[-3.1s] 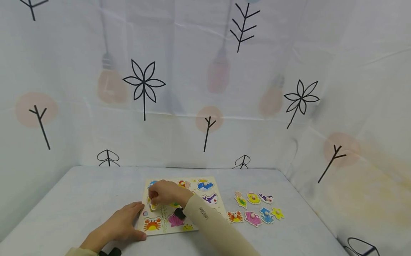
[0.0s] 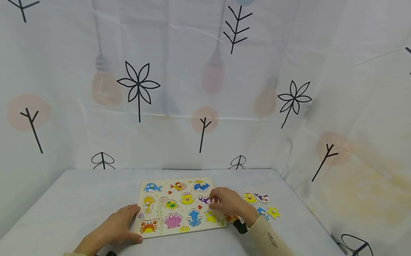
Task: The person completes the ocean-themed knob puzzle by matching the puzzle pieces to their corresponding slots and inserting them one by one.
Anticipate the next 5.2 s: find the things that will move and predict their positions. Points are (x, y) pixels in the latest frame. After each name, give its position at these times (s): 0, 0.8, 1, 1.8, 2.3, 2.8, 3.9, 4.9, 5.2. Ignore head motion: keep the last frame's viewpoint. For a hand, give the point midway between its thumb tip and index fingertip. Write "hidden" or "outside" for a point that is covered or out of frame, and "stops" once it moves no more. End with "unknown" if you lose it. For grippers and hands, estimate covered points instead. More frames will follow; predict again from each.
green turtle puzzle piece: (237, 201) (237, 201) (237, 201) (237, 202) (237, 201) (237, 200) (221, 199) (185, 201) (176, 202)
right hand: (215, 205) (235, 198) (237, 199) (240, 202) (241, 201) (241, 200) (224, 200) (188, 202) (180, 203)

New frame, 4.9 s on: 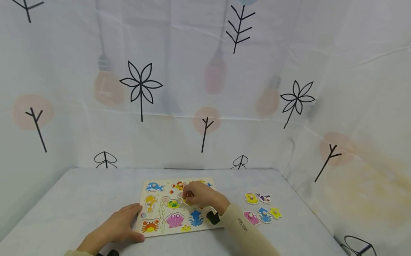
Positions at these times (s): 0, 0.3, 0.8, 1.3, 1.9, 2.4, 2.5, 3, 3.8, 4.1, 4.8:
green turtle puzzle piece: (186, 201) (178, 201) (171, 203) stops
right hand: (190, 201) (182, 202) (176, 204) (173, 205) (173, 205) (179, 204) (182, 204) (206, 205) (242, 197) (250, 194) (254, 197)

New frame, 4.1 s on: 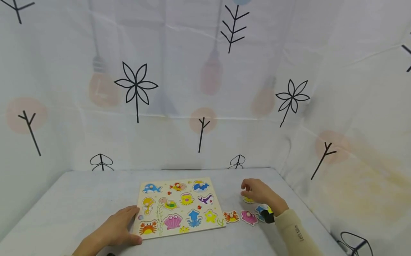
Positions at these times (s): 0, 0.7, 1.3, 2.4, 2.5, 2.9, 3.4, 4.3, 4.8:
round yellow sea creature puzzle piece: (248, 199) (249, 197) (248, 197) (239, 195) (236, 195) (225, 194) (211, 193) (190, 197) (186, 199)
right hand: (248, 193) (252, 196) (253, 198) (244, 195) (241, 195) (230, 194) (215, 193) (194, 198) (189, 200)

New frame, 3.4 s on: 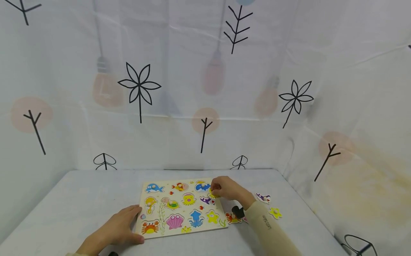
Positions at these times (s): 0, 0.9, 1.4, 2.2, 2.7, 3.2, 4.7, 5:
round yellow sea creature puzzle piece: (213, 193) (192, 197) (188, 199) stops
right hand: (217, 194) (196, 198) (191, 200) (191, 201) (200, 199) (227, 198) (269, 201) (269, 201)

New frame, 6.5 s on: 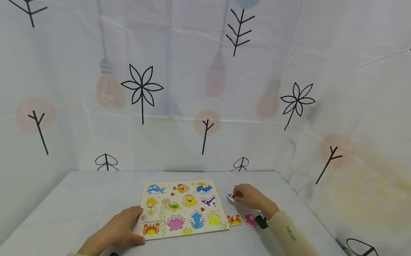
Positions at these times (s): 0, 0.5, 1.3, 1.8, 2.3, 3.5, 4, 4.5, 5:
purple whale puzzle piece: (234, 198) (219, 200) (209, 201) stops
right hand: (240, 200) (226, 203) (214, 205) (213, 205) (214, 205) (235, 217) (237, 221) (237, 221) (235, 217)

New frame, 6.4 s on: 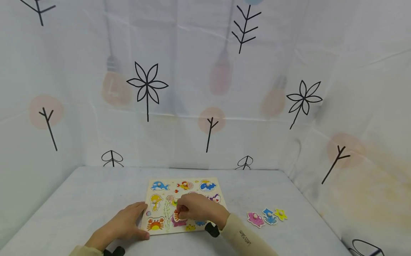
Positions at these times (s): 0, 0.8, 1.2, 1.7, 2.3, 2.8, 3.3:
red crab puzzle piece: (180, 215) (157, 222) stops
right hand: (184, 217) (161, 224) (157, 225) (156, 226) (166, 222) (200, 218) (231, 218)

